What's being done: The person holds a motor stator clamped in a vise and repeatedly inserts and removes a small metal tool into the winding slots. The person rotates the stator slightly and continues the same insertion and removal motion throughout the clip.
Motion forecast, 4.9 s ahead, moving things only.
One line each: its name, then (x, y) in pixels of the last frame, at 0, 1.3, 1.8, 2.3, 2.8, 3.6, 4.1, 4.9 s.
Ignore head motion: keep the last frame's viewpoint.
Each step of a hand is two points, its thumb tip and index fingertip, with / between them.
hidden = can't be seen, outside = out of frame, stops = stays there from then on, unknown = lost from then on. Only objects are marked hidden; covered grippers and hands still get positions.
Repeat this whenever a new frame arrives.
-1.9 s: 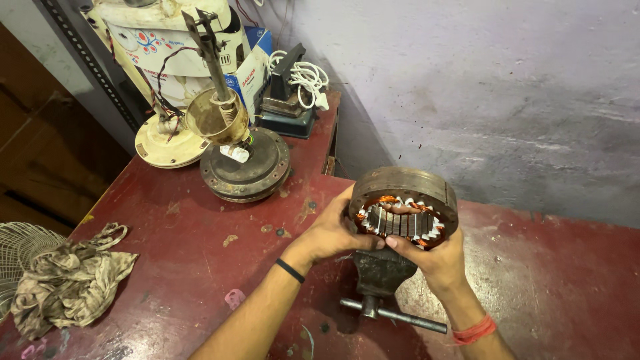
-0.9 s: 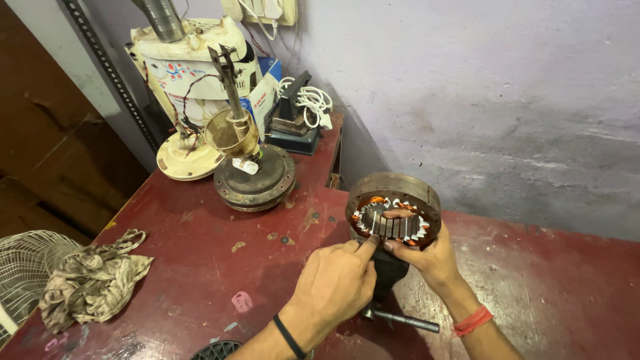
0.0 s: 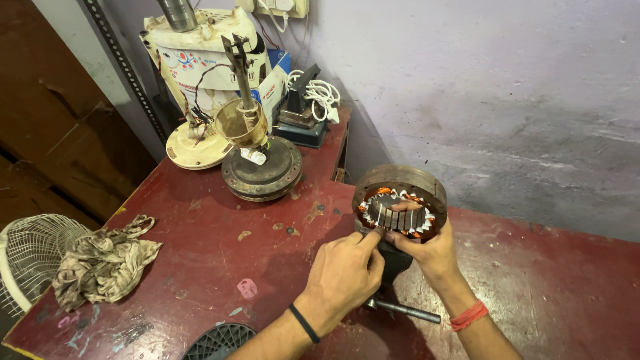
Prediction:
left hand: (375, 251)/(378, 233) (391, 247)/(381, 248) (383, 259)/(383, 253) (382, 237)/(355, 232) (377, 226)/(357, 227) (372, 222)/(358, 236) (374, 230)/(353, 229) (377, 238)/(382, 188)
right hand: (391, 235)/(399, 210) (401, 244)/(403, 213) (397, 240)/(402, 213) (447, 229)/(427, 193) (406, 197)/(395, 182) (407, 189)/(393, 181) (411, 179)/(394, 173) (386, 238)/(397, 207)

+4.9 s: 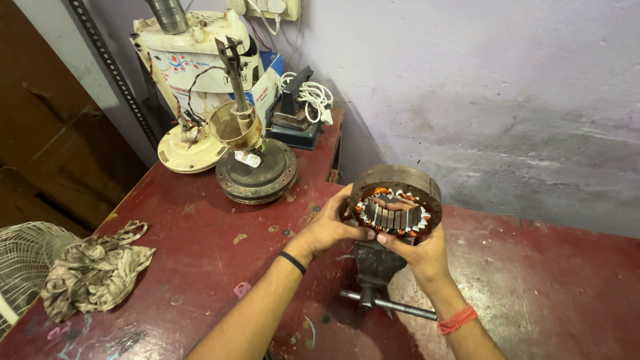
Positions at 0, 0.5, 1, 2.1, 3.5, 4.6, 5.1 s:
black plastic wire spool: (212, 358) (212, 358) (212, 358) (212, 358) (212, 358) (235, 295) (277, 236)
left hand: (370, 237)/(374, 188) (371, 226)/(372, 185) (365, 230)/(370, 196) (371, 242)/(359, 195) (335, 330)/(333, 290) (168, 356)/(261, 233) (274, 254)/(248, 193)
right hand: (379, 237)/(390, 207) (378, 230)/(386, 205) (377, 234)/(385, 207) (379, 242)/(391, 207) (377, 265)/(376, 258) outside/(363, 282) (392, 324)/(374, 343)

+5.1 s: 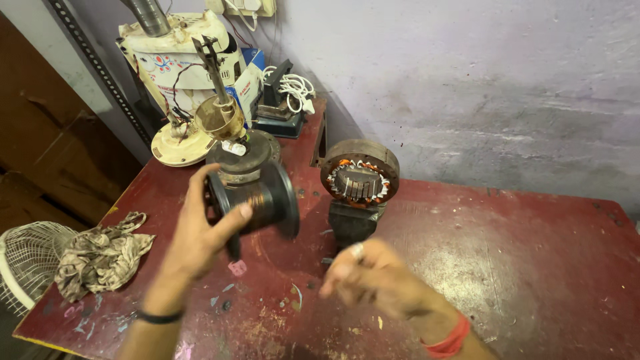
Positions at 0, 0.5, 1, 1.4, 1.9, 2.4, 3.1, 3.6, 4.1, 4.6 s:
black plastic wire spool: (252, 207) (142, 275) (198, 313) (191, 313) stops
left hand: (241, 213)/(220, 168) (153, 265)/(142, 218) (208, 330)/(196, 262) (290, 252)/(260, 204) (326, 261)/(321, 260) (320, 221)/(321, 237) (338, 189)/(343, 206) (337, 187)/(348, 195) (344, 199)/(344, 197) (336, 201)/(344, 208)
right hand: (341, 264)/(329, 283) (416, 235)/(413, 249) (393, 255)/(384, 223) (391, 232)/(389, 215) (336, 234)/(333, 216) (344, 214)/(348, 215) (425, 168)/(419, 176) (400, 123)/(365, 158) (410, 125)/(370, 168) (392, 131)/(360, 154)

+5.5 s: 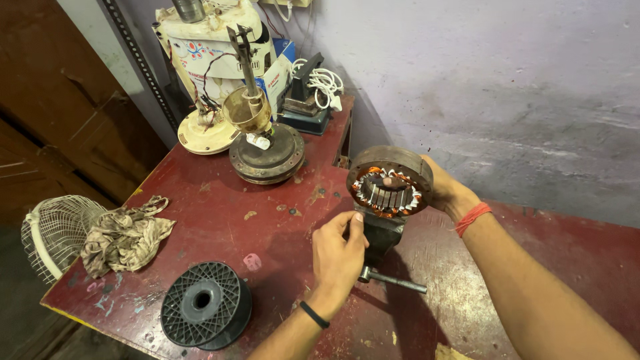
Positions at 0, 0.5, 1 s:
left hand: (358, 214)/(363, 219) (354, 229)/(354, 223) (343, 245)/(344, 238)

